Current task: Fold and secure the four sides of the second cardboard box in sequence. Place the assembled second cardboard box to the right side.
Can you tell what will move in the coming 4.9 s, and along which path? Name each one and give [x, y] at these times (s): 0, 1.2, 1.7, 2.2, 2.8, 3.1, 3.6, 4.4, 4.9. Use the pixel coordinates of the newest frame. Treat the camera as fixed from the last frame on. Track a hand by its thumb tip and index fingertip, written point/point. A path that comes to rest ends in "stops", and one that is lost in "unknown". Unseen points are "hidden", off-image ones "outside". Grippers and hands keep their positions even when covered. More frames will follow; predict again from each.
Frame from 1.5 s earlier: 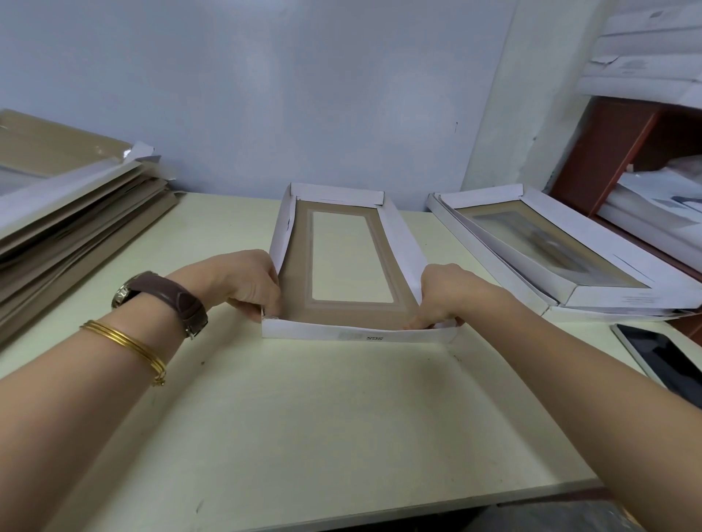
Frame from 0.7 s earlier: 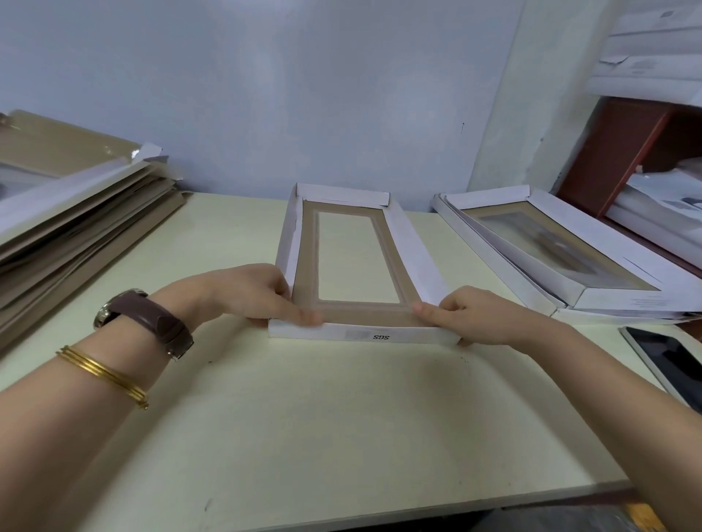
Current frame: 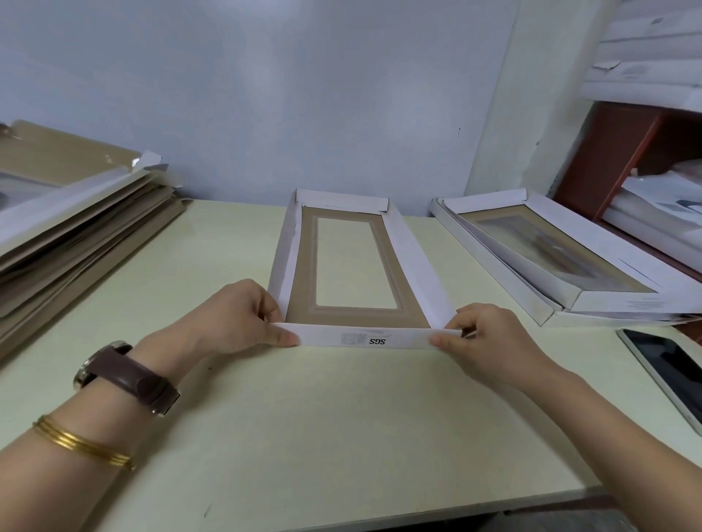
white cardboard box with window: [350, 258] [356, 255] [389, 235] hidden hidden hidden hidden [542, 235] [542, 235]
left hand: [297, 342]/[259, 338] [293, 282]/[305, 301] [312, 283]/[325, 292] unknown
right hand: [432, 336]/[450, 348] [465, 297]/[457, 307] [514, 294]/[499, 299] unknown

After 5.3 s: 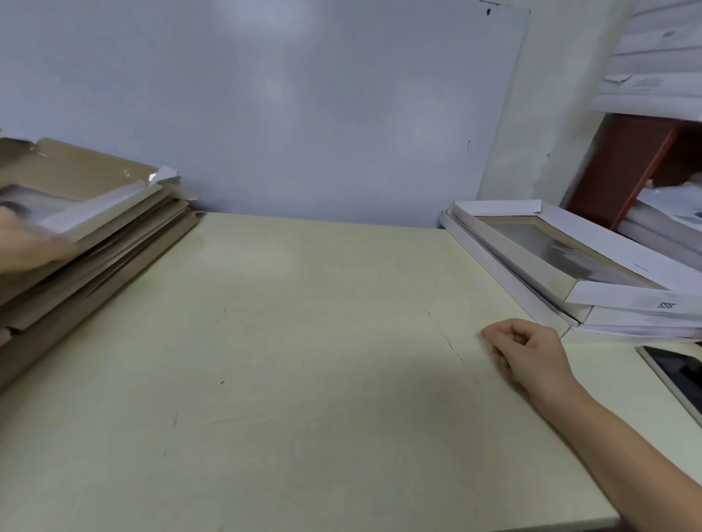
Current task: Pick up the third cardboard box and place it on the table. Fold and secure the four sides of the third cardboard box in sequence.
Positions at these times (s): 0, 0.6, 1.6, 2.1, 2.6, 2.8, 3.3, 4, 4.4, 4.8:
brown cardboard box blank with window: [24, 205] hidden hidden hidden [32, 205] [69, 220] [256, 248] [346, 290] [343, 293] [351, 299]

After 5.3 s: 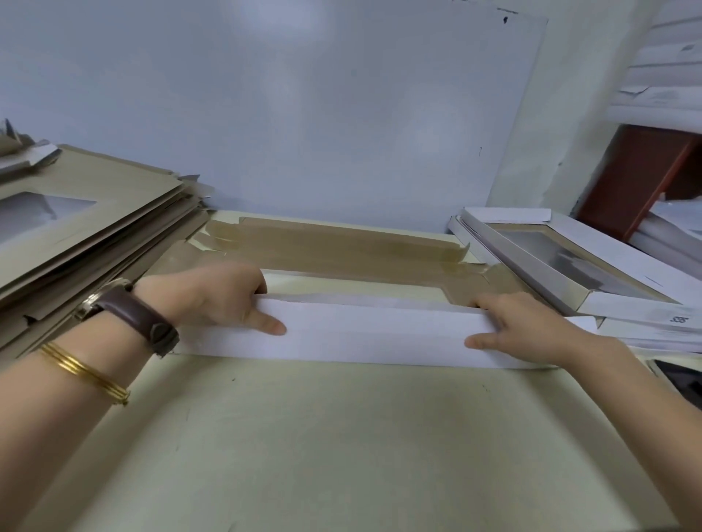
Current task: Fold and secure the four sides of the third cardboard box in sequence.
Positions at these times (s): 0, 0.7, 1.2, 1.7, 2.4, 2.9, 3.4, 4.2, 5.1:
left hand: [283, 329]/[249, 317] [336, 345]/[349, 312] [343, 352]/[360, 315] [291, 344]/[299, 308] [239, 336]/[244, 301] [209, 313]/[209, 285] [220, 328]/[224, 281] [218, 334]/[204, 318] [331, 394]/[342, 342]
right hand: [463, 340]/[469, 323] [408, 338]/[399, 306] [326, 353]/[343, 314] [411, 360]/[421, 319] [484, 354]/[496, 334] [497, 340]/[505, 355] [478, 349]/[470, 297] [514, 364]/[527, 358] [341, 402]/[348, 346]

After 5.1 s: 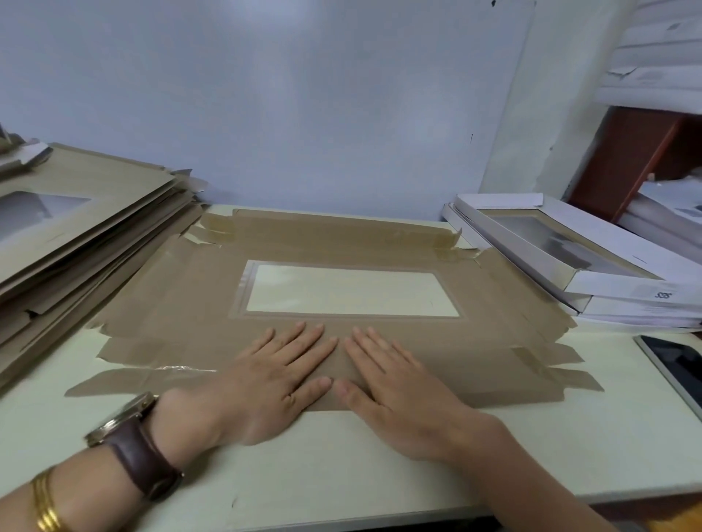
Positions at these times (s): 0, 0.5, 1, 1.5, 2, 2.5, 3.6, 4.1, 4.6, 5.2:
left hand: [328, 376]/[337, 328] [268, 385]/[294, 334] [200, 422]/[231, 345] [188, 421]/[213, 345] [191, 363]/[209, 350] [188, 365]/[243, 318] [236, 379]/[259, 328] [159, 353]/[182, 320] [193, 361]/[209, 346] [226, 340]/[234, 345]
right hand: [338, 383]/[344, 331] [478, 386]/[470, 333] [495, 416]/[480, 349] [508, 411]/[489, 353] [505, 395]/[492, 365] [487, 357]/[463, 318] [485, 375]/[484, 326] [515, 370]/[516, 329] [500, 371]/[486, 347] [495, 353]/[484, 358]

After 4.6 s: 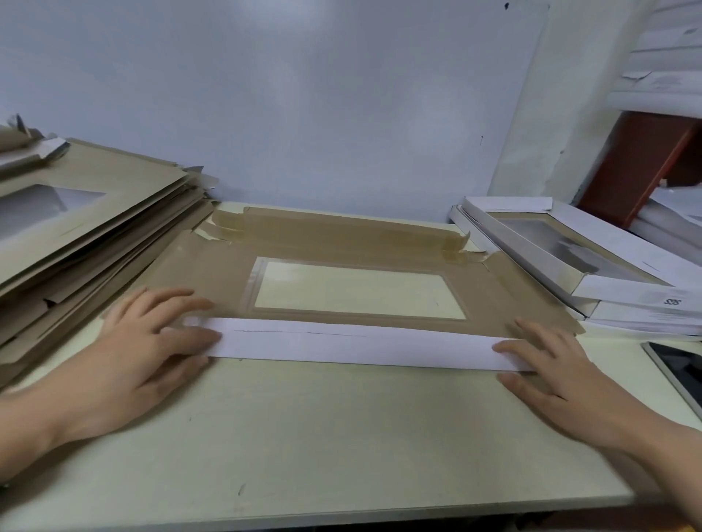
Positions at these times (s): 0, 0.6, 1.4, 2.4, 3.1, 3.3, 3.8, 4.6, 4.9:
left hand: [203, 353]/[218, 339] [235, 333]/[242, 339] [223, 316]/[269, 301] [330, 342]/[338, 307] [218, 328]/[237, 294] [197, 324]/[219, 292] [191, 322]/[212, 290] [324, 336]/[320, 320] [381, 328]/[381, 300]
right hand: [505, 372]/[491, 348] [500, 355]/[489, 359] [478, 328]/[483, 333] [373, 345]/[374, 312] [499, 348]/[489, 317] [499, 348]/[485, 318] [504, 348]/[488, 319] [458, 354]/[461, 322] [423, 338]/[445, 347]

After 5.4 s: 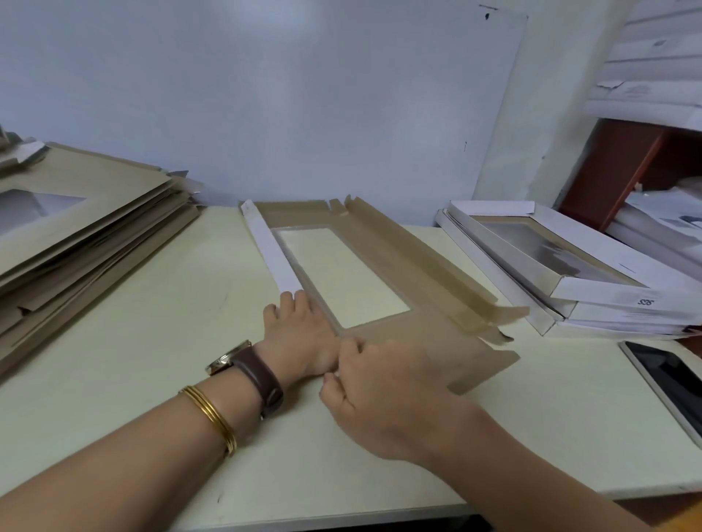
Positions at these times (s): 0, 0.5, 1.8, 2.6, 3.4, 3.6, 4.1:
brown cardboard box blank with window: [338, 274] [327, 275] [321, 289] [335, 286] [327, 283] stops
left hand: [357, 329]/[313, 314] [288, 335]/[278, 288] [324, 410]/[288, 362] [242, 342]/[260, 305] [237, 322]/[213, 330] [233, 306]/[212, 316] [242, 311]/[248, 270]
right hand: [327, 368]/[353, 356] [395, 297]/[391, 282] [342, 325]/[367, 298] [358, 336]/[373, 347] [461, 334]/[477, 343] [462, 320]/[469, 321] [447, 313]/[445, 277]

